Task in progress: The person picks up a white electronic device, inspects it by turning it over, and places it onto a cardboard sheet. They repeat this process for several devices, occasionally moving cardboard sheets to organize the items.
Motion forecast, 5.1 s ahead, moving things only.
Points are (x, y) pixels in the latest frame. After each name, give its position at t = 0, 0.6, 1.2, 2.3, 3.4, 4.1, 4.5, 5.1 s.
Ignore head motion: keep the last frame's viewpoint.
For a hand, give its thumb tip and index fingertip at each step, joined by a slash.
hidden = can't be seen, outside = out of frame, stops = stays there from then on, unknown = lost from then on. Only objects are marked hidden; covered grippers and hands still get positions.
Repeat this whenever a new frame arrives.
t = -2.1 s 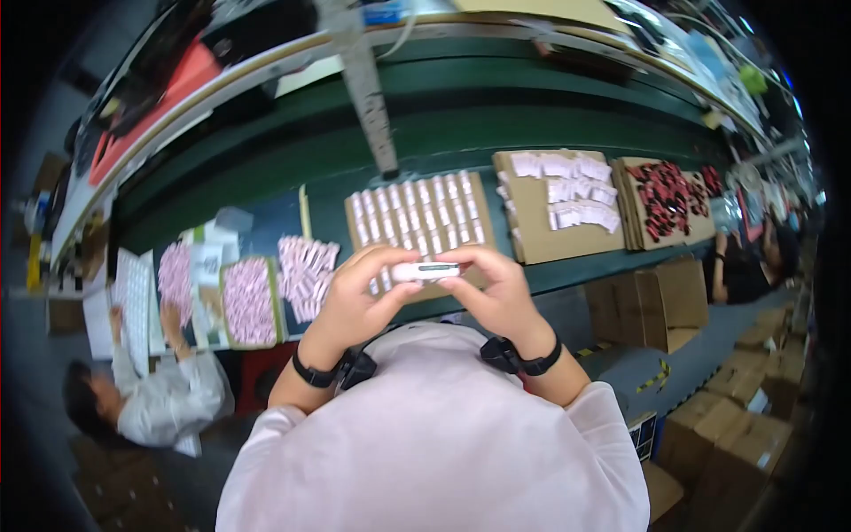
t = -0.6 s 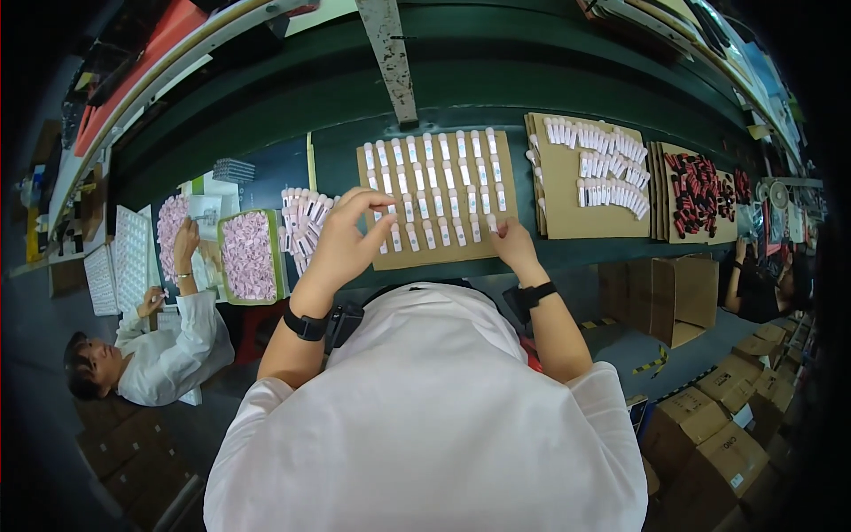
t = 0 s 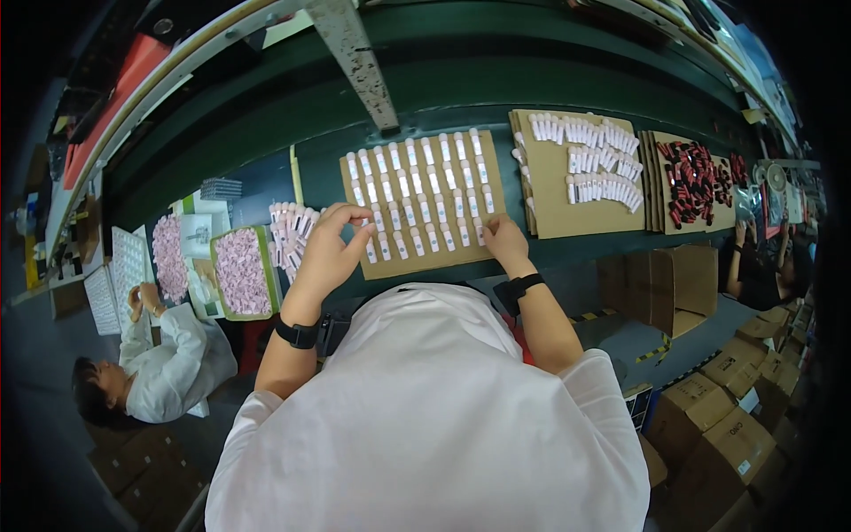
white electronic device: (572, 190) (560, 191) (474, 246) (452, 242) (495, 223) stops
white electronic device: hidden (578, 190) (578, 190) (578, 190) (578, 190) (552, 185) (490, 238) (438, 277)
left hand: (370, 230)/(367, 217) (388, 230)/(387, 218) (446, 253)/(445, 230) (431, 255)/(440, 232) (381, 219)/(380, 209) (410, 223)/(407, 212) (451, 241)/(450, 217) (429, 270)/(425, 237)
right hand: (486, 226)/(496, 225) (553, 197)/(561, 195) (477, 248)/(482, 229) (467, 249)/(461, 225) (513, 207)/(520, 206) (544, 194)/(549, 188) (479, 238)/(482, 222) (463, 268)/(463, 241)

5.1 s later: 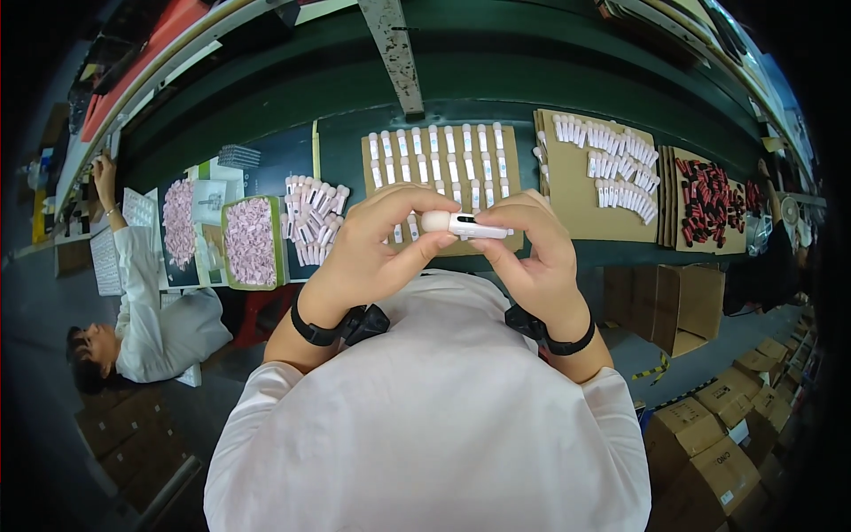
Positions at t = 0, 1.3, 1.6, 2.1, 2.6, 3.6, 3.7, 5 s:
white electronic device: (464, 226) (441, 234) (445, 233) (451, 187) (361, 148) (398, 165) (414, 171) (383, 201)
brown cardboard sheet: outside outside outside outside outside (669, 119) (659, 136) (447, 202)
left hand: (446, 242)/(446, 209) (446, 248)/(439, 218) (440, 239)/(433, 209) (441, 209)/(441, 178) (376, 160)/(375, 147) (401, 182)/(412, 171) (417, 191)/(429, 178) (386, 208)/(382, 212)
right hand: (480, 246)/(483, 216) (480, 244)/(487, 219) (480, 240)/(486, 217) (458, 213)/(453, 194) (616, 42)/(616, 30) (701, 220)/(707, 197) (680, 238)/(688, 217) (516, 241)/(524, 228)

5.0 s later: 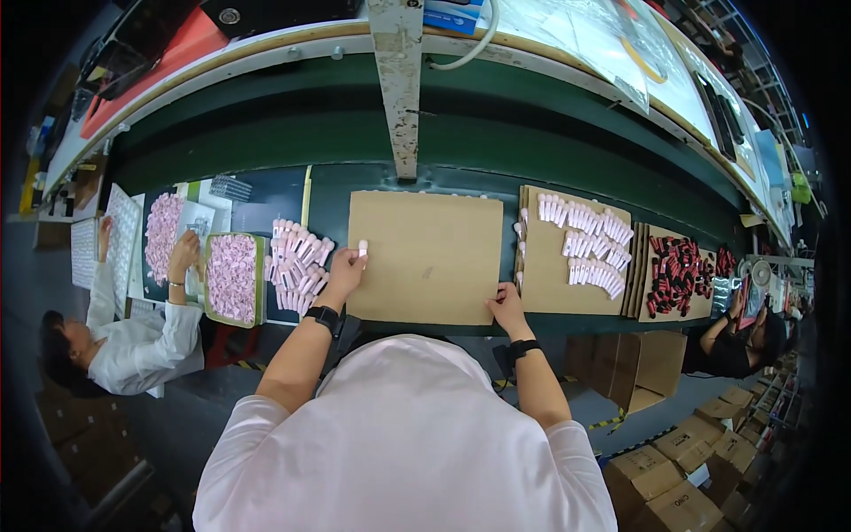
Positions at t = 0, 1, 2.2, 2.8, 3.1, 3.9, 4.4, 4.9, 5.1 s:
white electronic device: (363, 251) (384, 248) (361, 199) stops
white electronic device: (543, 206) (543, 206) (543, 206) (545, 200) (541, 200) (484, 326) (401, 336) (396, 339) (403, 336)
white electronic device: (549, 207) (549, 207) (549, 207) (552, 201) (551, 201) (510, 335) (385, 361) (366, 370) (370, 375)
left hand: (364, 257)/(360, 260) (387, 257)/(382, 249) (401, 299)/(404, 276) (405, 285)/(408, 266) (402, 279)/(405, 263) (452, 323)/(450, 272) (402, 312)/(401, 270) (397, 299)/(398, 267) (406, 313)/(404, 269)
right hand: (486, 301)/(495, 288) (393, 246)/(393, 229) (387, 197)/(390, 189) (543, 213)/(556, 210) (532, 210)/(545, 208) (472, 320)/(481, 281) (426, 322)/(426, 288) (419, 325)/(421, 294) (422, 322)/(425, 295)

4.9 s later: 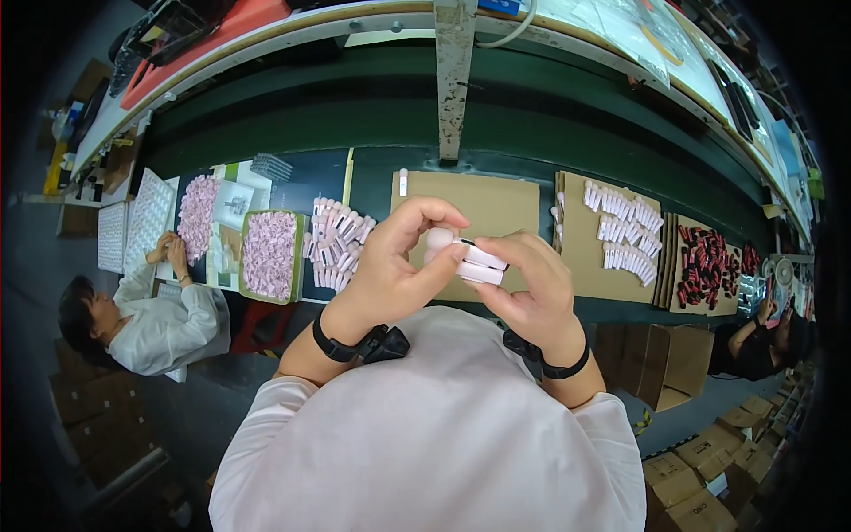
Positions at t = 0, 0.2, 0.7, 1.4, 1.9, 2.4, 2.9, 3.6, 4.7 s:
white electronic device: (465, 270) (472, 268) (477, 257) (482, 277) (469, 244) (436, 193) (432, 197) (437, 182) (437, 182)
white electronic device: (467, 249) (470, 249) (464, 243) (464, 263) (449, 252) (423, 200) (424, 207) (415, 200) (423, 180)
white electronic device: (589, 193) (589, 193) (589, 193) (589, 193) (589, 193) (589, 193) (589, 193) (589, 193) (501, 220)
left hand: (456, 250)/(459, 219) (467, 260)/(465, 221) (472, 265)/(468, 228) (465, 266)/(472, 219) (450, 250)/(450, 233) (424, 212)/(424, 205) (421, 221)/(426, 202) (416, 210)/(424, 180) (470, 230)/(474, 206)
right hand: (475, 279)/(481, 241) (477, 277)/(486, 241) (483, 277)/(501, 241) (487, 268)/(490, 230) (474, 249)/(473, 230) (443, 208)/(442, 199) (441, 221)/(436, 206) (460, 206)/(460, 185) (505, 231)/(514, 211)

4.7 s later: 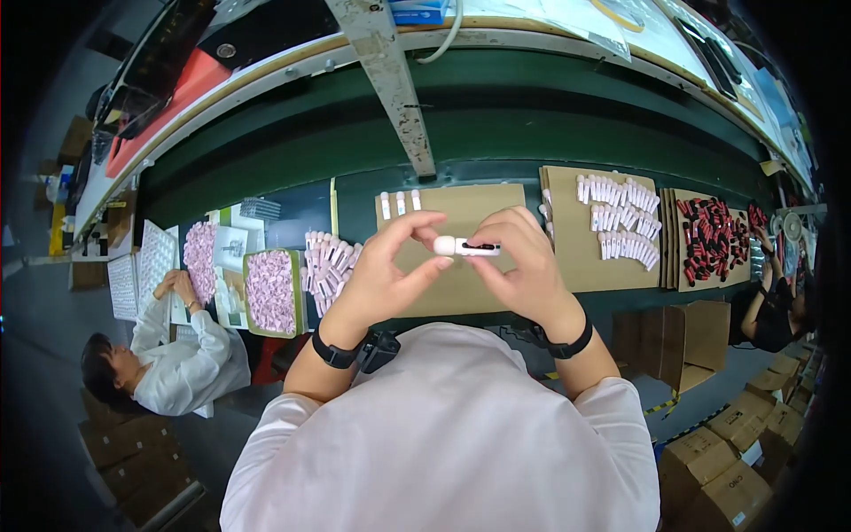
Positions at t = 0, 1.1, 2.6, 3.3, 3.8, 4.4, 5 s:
white electronic device: (467, 246) (445, 294) (431, 201) stops
white electronic device: (582, 188) (582, 188) (582, 188) (541, 185) (464, 276) (442, 316) (426, 278)
left hand: (440, 259)/(439, 235) (423, 308)/(418, 281) (390, 282)/(380, 268) (384, 266)/(380, 252) (440, 274)/(441, 252) (430, 301)/(433, 281) (425, 277)/(424, 254)
right hand: (476, 254)/(479, 234) (447, 306)/(449, 277) (471, 195)/(479, 193) (541, 197)/(546, 192) (466, 282)/(470, 260) (453, 302)/(453, 281) (454, 274)/(448, 257)

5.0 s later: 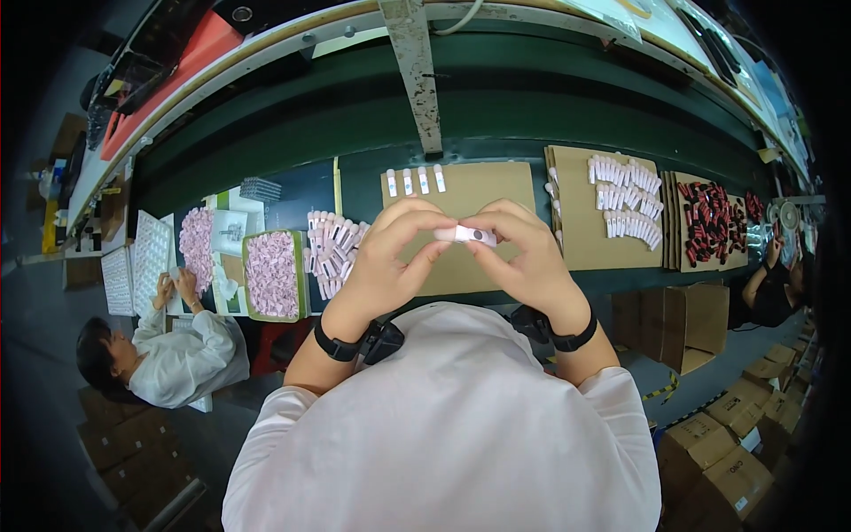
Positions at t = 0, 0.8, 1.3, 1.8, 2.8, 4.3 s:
white electronic device: (465, 235) (460, 179) stops
white electronic device: (601, 197) (601, 197) (598, 192) (556, 193) (469, 268) (465, 253)
left hand: (445, 247)/(446, 223) (366, 236)/(363, 224) (390, 232)/(389, 222) (413, 240)/(412, 225) (450, 281)/(446, 252) (450, 271)/(443, 246)
right hand: (475, 244)/(469, 227) (463, 186)/(471, 188) (593, 197)/(600, 197) (550, 206)/(557, 199) (481, 278)/(489, 248) (488, 265)/(483, 241)

